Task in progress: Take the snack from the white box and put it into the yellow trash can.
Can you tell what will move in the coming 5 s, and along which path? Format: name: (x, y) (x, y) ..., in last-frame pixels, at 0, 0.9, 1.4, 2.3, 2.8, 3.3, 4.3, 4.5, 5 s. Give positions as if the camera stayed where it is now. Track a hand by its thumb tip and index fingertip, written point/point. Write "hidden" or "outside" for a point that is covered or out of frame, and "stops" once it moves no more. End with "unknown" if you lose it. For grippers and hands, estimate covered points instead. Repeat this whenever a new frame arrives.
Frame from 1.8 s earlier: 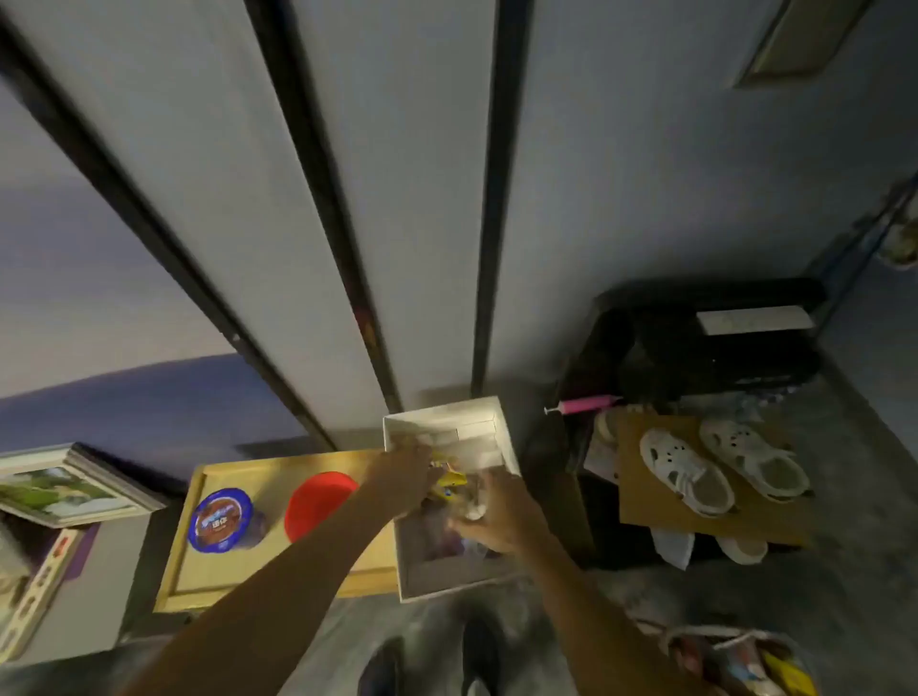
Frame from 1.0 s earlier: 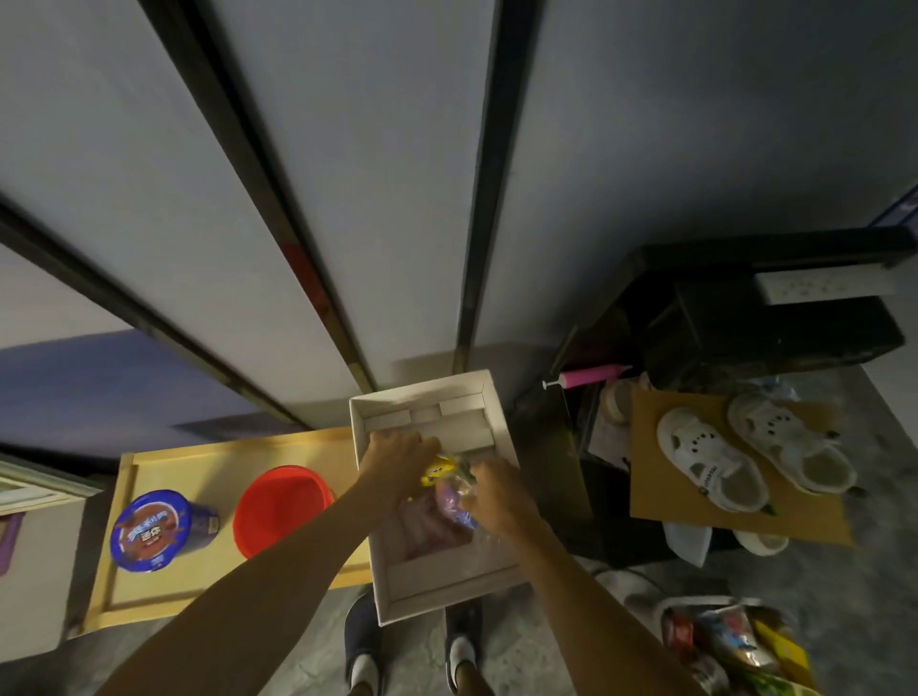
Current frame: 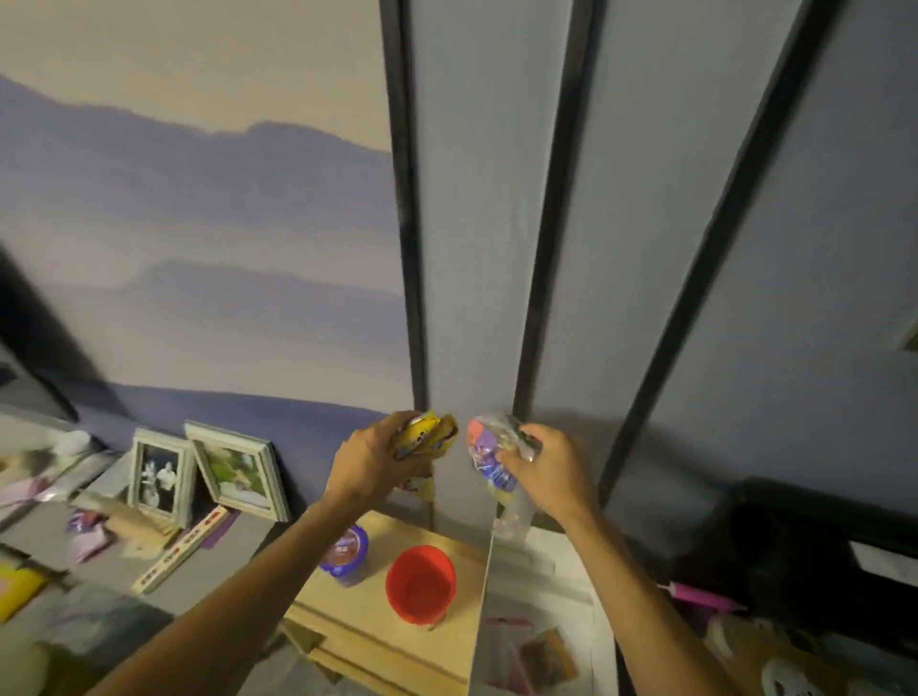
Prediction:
yellow snack packet: (423, 436) outside outside outside outside outside hidden hidden hidden
clear bag of colorful snacks: (496, 453) outside outside outside outside outside hidden hidden hidden
left hand: (433, 455)/(415, 408) outside outside outside outside outside outside outside outside
right hand: (505, 452)/(515, 438) outside outside outside outside outside outside outside outside/(111, 550)

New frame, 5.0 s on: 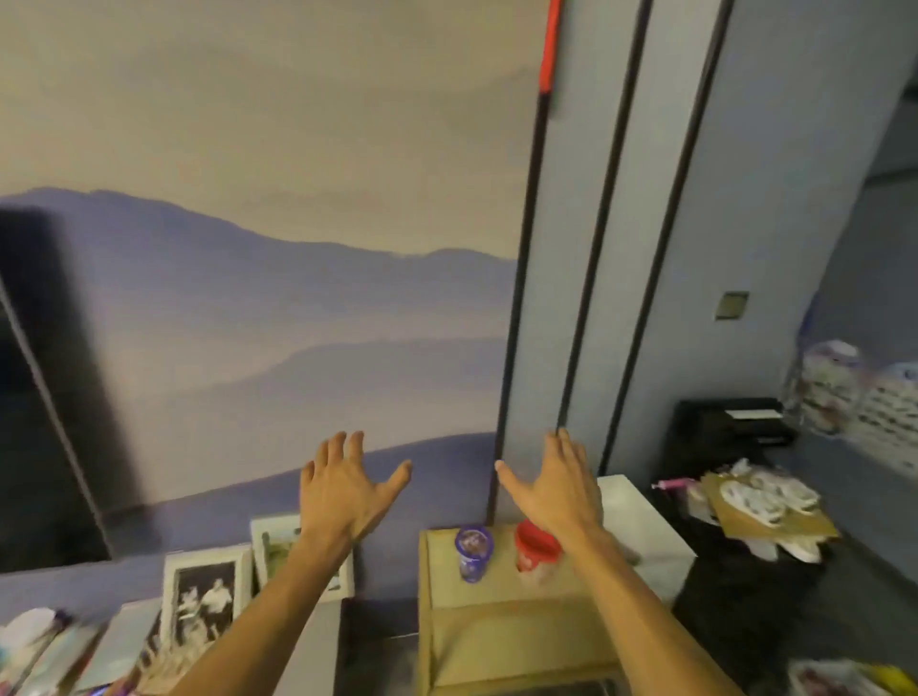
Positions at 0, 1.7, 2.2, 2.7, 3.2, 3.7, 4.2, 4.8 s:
clear pink-edged snack pouch: hidden (612, 543) (612, 543) (614, 540) (617, 466) (575, 436) (422, 562) outside
brown snack packet: hidden (626, 547) (626, 547) (624, 549) (628, 486) (595, 427) (447, 517) outside
left hand: (412, 459)/(359, 433) (634, 510)/(608, 515) unknown
right hand: (498, 460)/(554, 430) (628, 505)/(631, 496) unknown

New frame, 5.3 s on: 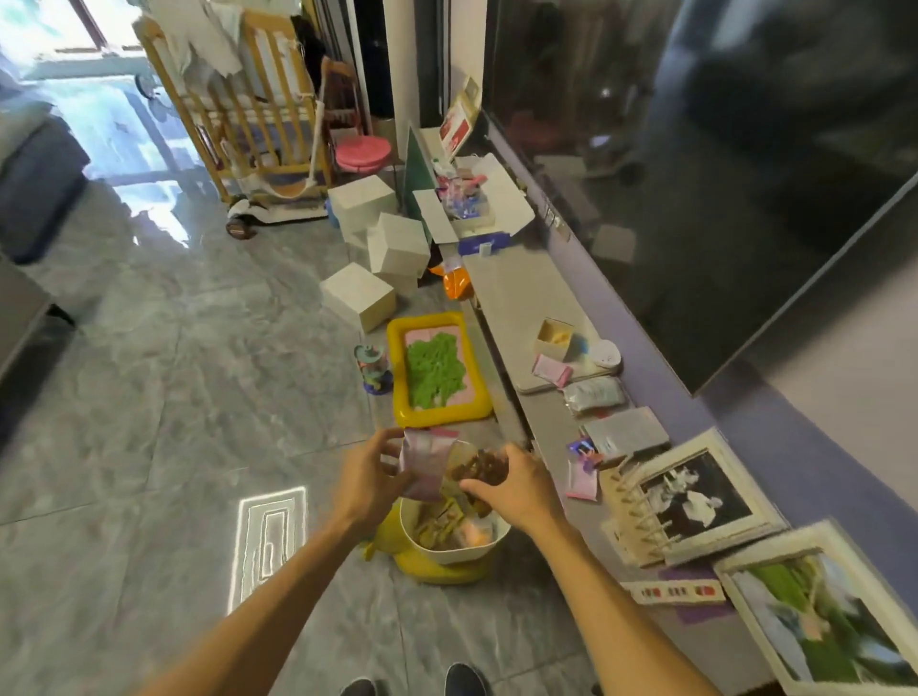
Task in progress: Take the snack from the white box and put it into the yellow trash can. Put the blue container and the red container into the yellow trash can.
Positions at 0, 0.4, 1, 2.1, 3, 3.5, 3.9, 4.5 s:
clear pink-edged snack pouch: (426, 462) (432, 496) (433, 512) stops
brown snack packet: (480, 468) (460, 491) (448, 497) hidden hidden hidden hidden hidden
left hand: (414, 474)/(410, 436) (427, 491)/(423, 473) (431, 439)/(400, 411) (329, 154)/(304, 108) unknown
right hand: (459, 481)/(494, 467) (449, 498)/(478, 488) (462, 446)/(501, 428) (578, 233)/(741, 189) unknown

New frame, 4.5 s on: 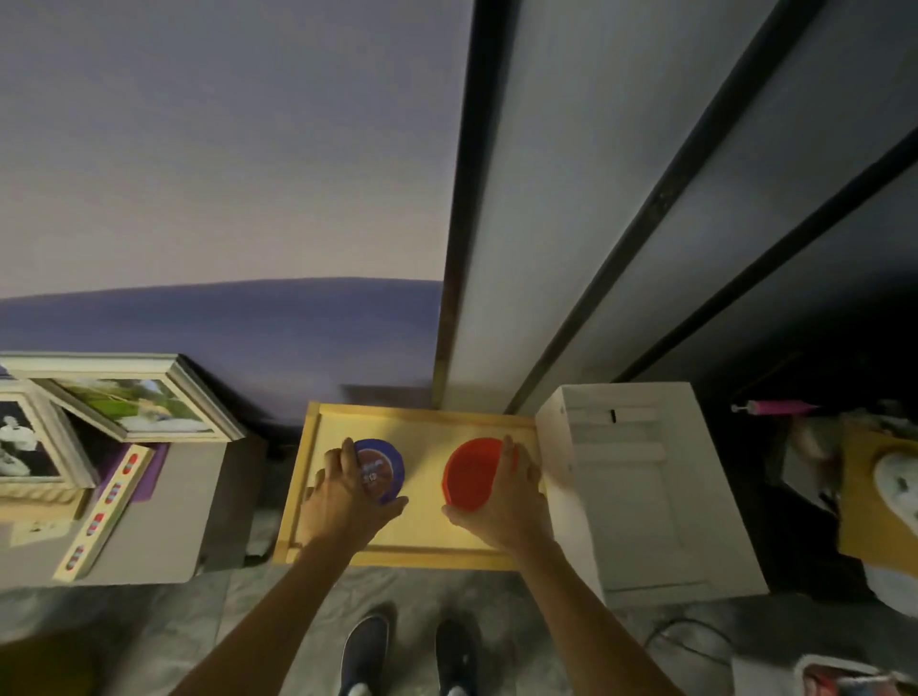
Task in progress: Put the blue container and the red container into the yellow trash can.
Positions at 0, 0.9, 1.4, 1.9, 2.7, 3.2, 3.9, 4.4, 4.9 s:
blue lidded container: (374, 471) outside hidden hidden outside outside outside hidden hidden
red lidded container: (475, 475) (275, 382) hidden hidden outside outside outside outside hidden
left hand: (415, 498)/(347, 435) (130, 496)/outside unknown
right hand: (437, 510)/(510, 430) (218, 471)/(313, 278) unknown

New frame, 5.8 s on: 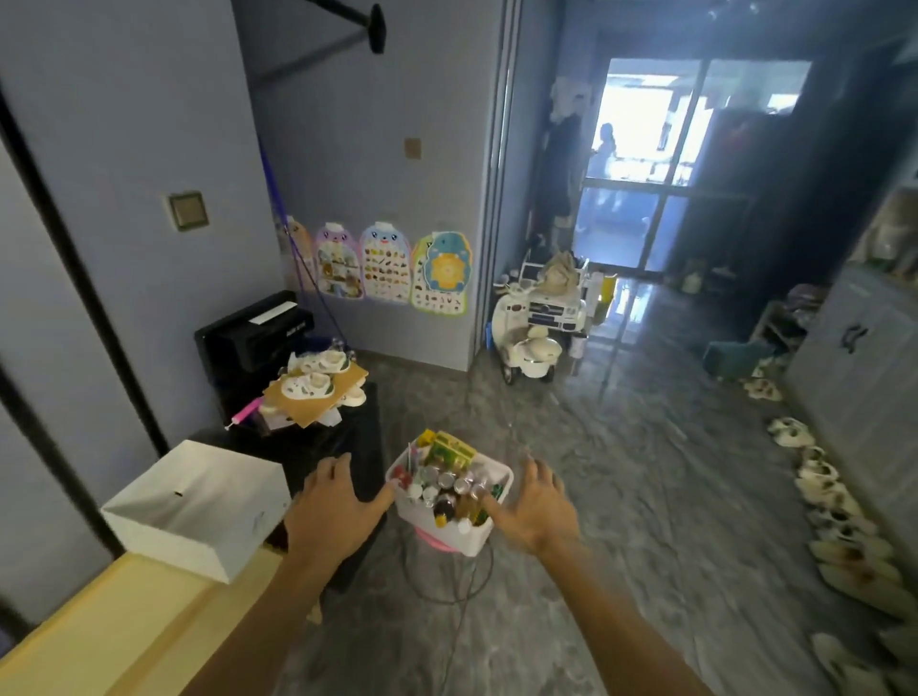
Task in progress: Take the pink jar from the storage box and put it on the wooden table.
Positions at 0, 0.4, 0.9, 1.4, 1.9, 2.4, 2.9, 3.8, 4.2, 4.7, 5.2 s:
four-pack of pink cans: (445, 481) (445, 481) (445, 481) (456, 479) (459, 474) (433, 364) (271, 363) (2, 549) (38, 584) (90, 604) (90, 590)
left hand: (396, 477)/(344, 450) (426, 410)/(390, 400) (458, 413)/(429, 417) (452, 466)/(432, 473) (448, 461)/(436, 457) (422, 357)/(400, 355) (251, 379)/(209, 362) outside outside (63, 655)/(18, 659) (17, 595)/outside
right hand: (478, 488)/(528, 453) (473, 429)/(514, 421) (474, 423)/(496, 440) (466, 469)/(477, 486) (466, 478)/(482, 481) (444, 360)/(458, 361) (284, 361)/(316, 329) (20, 543)/(71, 479) (51, 584)/(93, 533) (106, 607)/(141, 550) (57, 580)/(92, 528)

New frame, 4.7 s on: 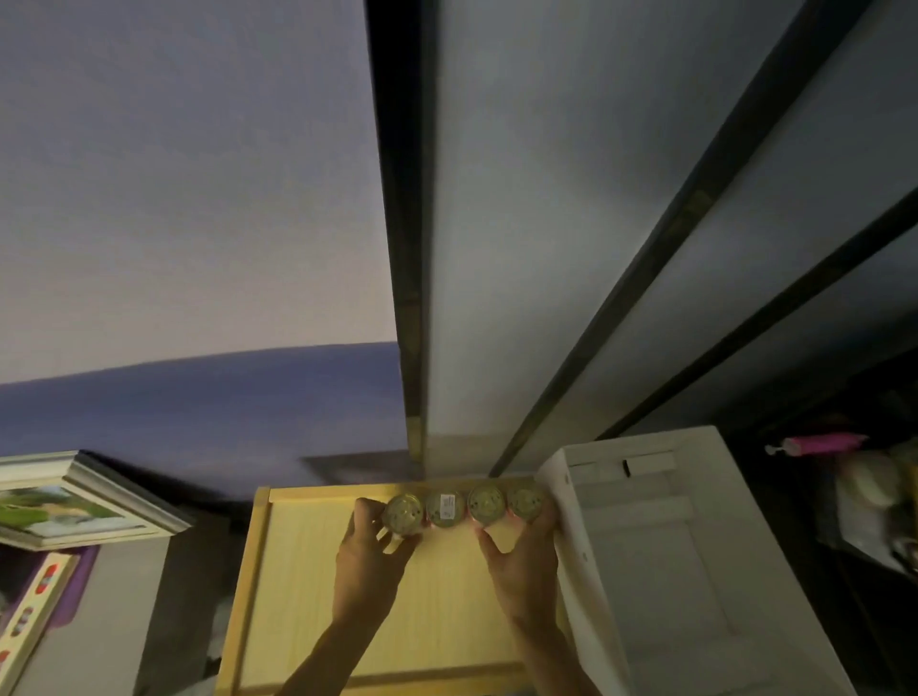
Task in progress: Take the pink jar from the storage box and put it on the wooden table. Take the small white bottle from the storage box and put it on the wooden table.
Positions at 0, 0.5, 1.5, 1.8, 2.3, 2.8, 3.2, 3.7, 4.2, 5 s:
four-pack of pink cans: (466, 507) (477, 533) stops
left hand: (417, 542)/(392, 516) (430, 527)/(377, 480) unknown
right hand: (473, 531)/(540, 496) (468, 521)/(536, 468) unknown

